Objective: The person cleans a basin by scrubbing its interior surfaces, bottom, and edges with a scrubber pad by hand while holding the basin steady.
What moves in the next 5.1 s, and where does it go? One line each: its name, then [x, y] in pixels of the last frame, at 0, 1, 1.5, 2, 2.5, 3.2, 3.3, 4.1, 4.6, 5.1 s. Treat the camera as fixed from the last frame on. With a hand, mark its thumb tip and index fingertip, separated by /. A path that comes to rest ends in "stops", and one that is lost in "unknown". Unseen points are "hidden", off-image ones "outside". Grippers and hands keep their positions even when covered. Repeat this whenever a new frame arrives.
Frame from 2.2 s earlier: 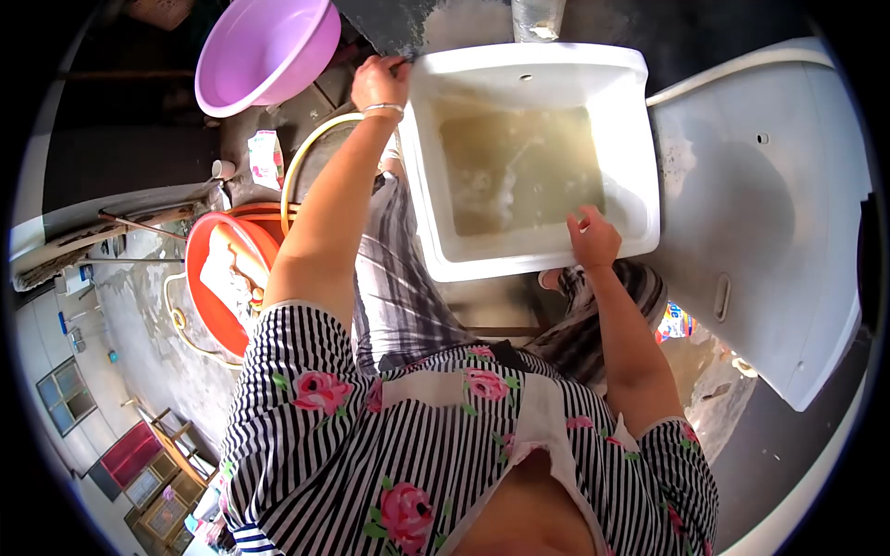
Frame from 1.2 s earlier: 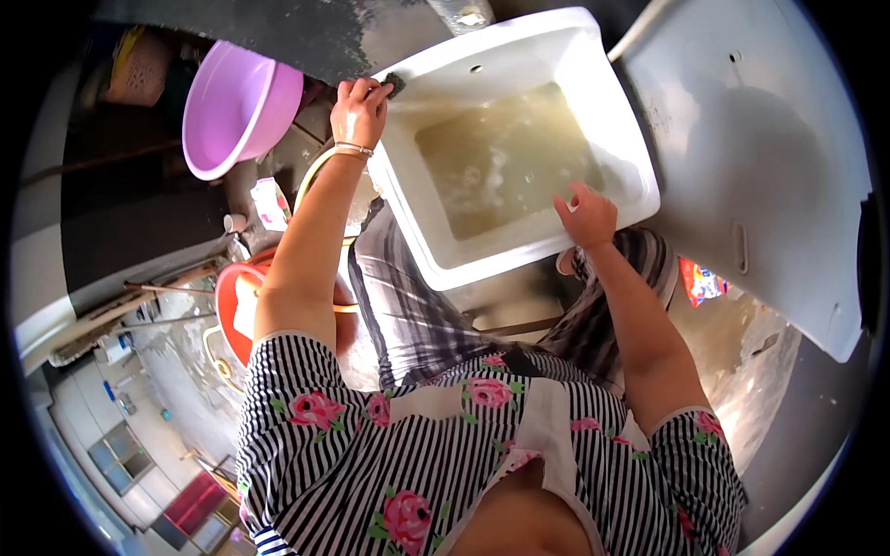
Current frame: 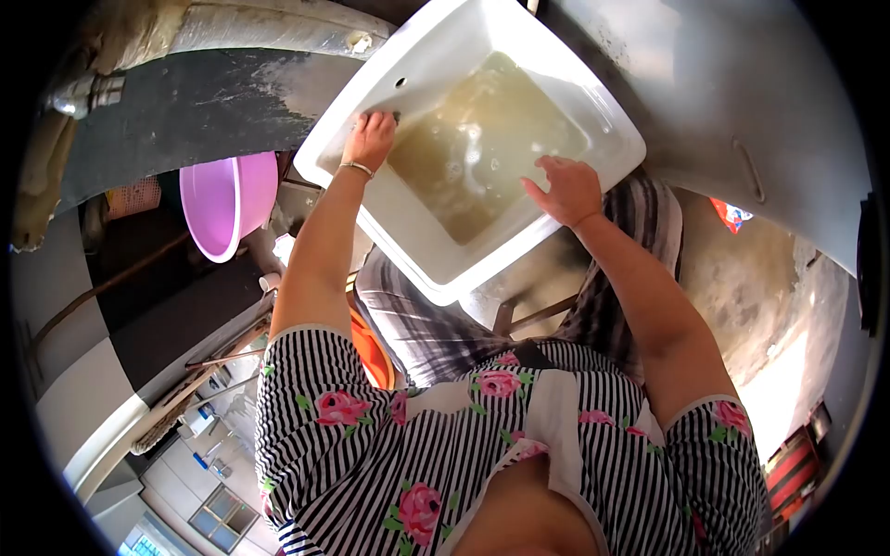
gray steel wool scrubber pad: [391, 118] [367, 145] [386, 155] [396, 153] [391, 155] [407, 120] [409, 120] [406, 120] [433, 117] [447, 121]
left hand: [386, 133]/[390, 125] [370, 188]/[339, 186] [372, 187]/[344, 188] [371, 186]/[344, 188] [370, 183]/[346, 185] [365, 188]/[339, 190] stops
right hand: [529, 180]/[544, 169] [361, 154]/[371, 141] [387, 153]/[387, 147] [391, 160]/[398, 149] [388, 159]/[395, 150] [411, 116]/[411, 112] [413, 116]/[418, 109] [404, 118]/[414, 110] [433, 116]/[440, 109] [447, 115]/[449, 107]

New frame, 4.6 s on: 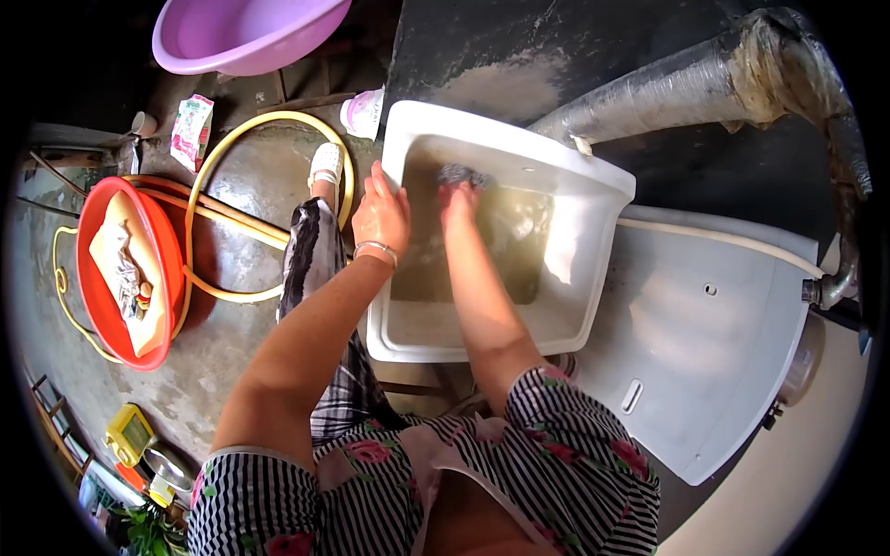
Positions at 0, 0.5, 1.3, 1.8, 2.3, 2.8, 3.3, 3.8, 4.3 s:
gray steel wool scrubber pad: [460, 177] [455, 184] [430, 164] [443, 174] [437, 160] [441, 161] [423, 157] [420, 156] [418, 181]
right hand: [465, 177]/[469, 176] [462, 182]/[466, 176] [437, 167]/[443, 160] [448, 175]/[452, 174] [439, 165]/[445, 163] [452, 160]/[459, 157] [435, 152]/[428, 147] [424, 151]/[424, 154] [428, 181]/[427, 172]

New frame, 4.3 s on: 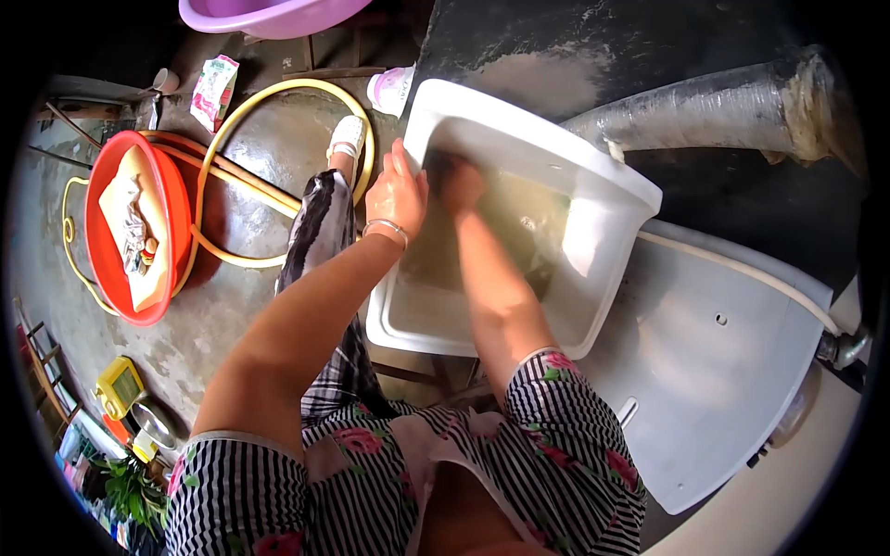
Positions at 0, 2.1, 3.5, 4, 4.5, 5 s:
gray steel wool scrubber pad: [439, 164] [505, 206] [450, 156] [449, 153] [442, 161] [437, 156]
right hand: [450, 165]/[450, 156] [529, 198]/[539, 196] [453, 156]/[462, 152] [442, 153]/[450, 146] [440, 162]/[456, 158] [428, 153]/[431, 149]

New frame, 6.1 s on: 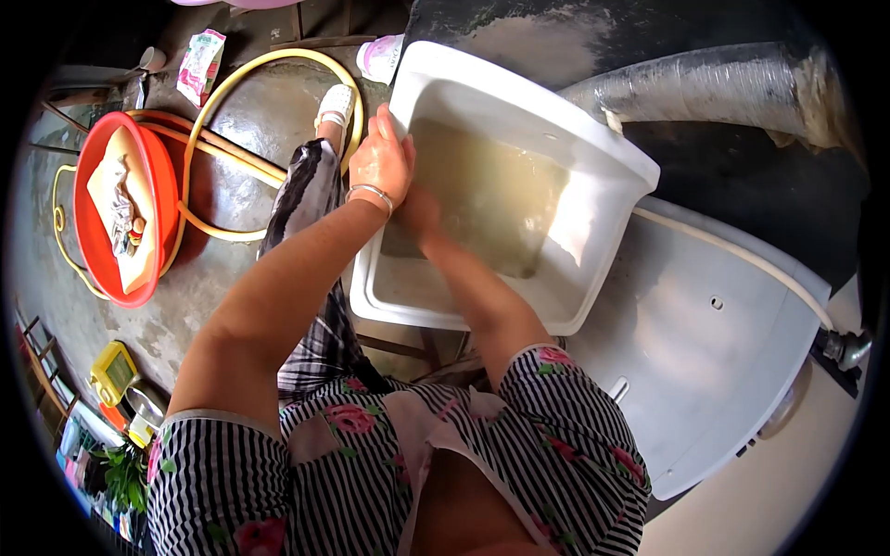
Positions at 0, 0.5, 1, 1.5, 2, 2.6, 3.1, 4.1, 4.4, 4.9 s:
gray steel wool scrubber pad: [447, 144] [461, 156] [501, 248] [390, 259] [396, 243] [394, 242] [402, 246] [423, 265] [396, 281] [414, 269]
right hand: [397, 199]/[400, 194] [468, 152]/[467, 148] [515, 235]/[515, 236] [395, 263]/[396, 261] [402, 251]/[401, 246] [398, 250]/[399, 243] [413, 256]/[411, 247] [428, 271]/[426, 264] [407, 287]/[402, 277] [422, 274]/[419, 267]

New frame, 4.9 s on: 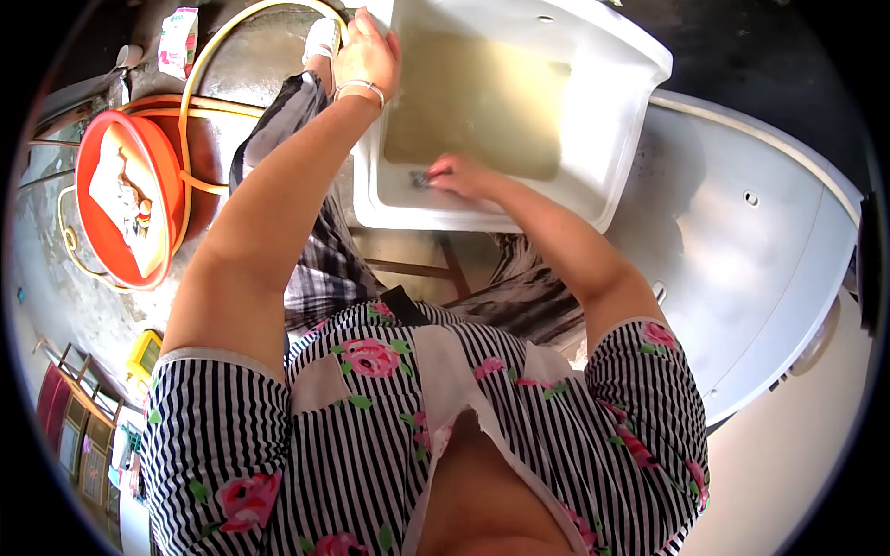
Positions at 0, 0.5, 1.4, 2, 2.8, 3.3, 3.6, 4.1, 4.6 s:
gray steel wool scrubber pad: [421, 178] [388, 188] [458, 213] [549, 181] [558, 175] [557, 168] [571, 98] hidden hidden
left hand: [391, 35]/[361, 13] [392, 32]/[361, 10] [374, 139]/[361, 112] [435, 209]/[400, 183] [422, 143]/[416, 118] [424, 150]/[416, 127] [423, 149]/[416, 126] [428, 157]/[421, 135] [432, 160]/[427, 137]
right hand: [431, 181]/[427, 175] [397, 193]/[397, 188] [463, 212]/[457, 206] [554, 186]/[551, 184] [567, 168]/[568, 169] [561, 171]/[561, 170] [577, 104]/[576, 98] [533, 70]/[539, 71] [438, 64]/[442, 43]

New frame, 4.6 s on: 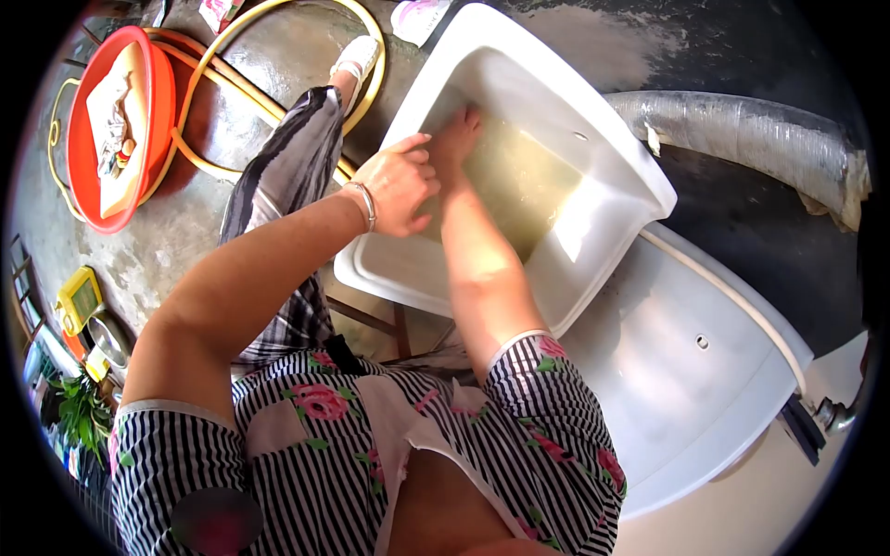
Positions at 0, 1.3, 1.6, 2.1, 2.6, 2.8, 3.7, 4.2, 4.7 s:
gray steel wool scrubber pad: hidden [497, 164] [461, 143] [439, 110] [442, 154] [490, 155] [418, 198] [460, 226] [384, 234]
right hand: [448, 124]/[458, 106] [517, 159]/[519, 158] [464, 132]/[470, 126] [425, 126]/[430, 118] [449, 155]/[450, 144] [495, 159]/[494, 146] [430, 194]/[428, 190] [465, 234]/[468, 219] [401, 249]/[394, 240]

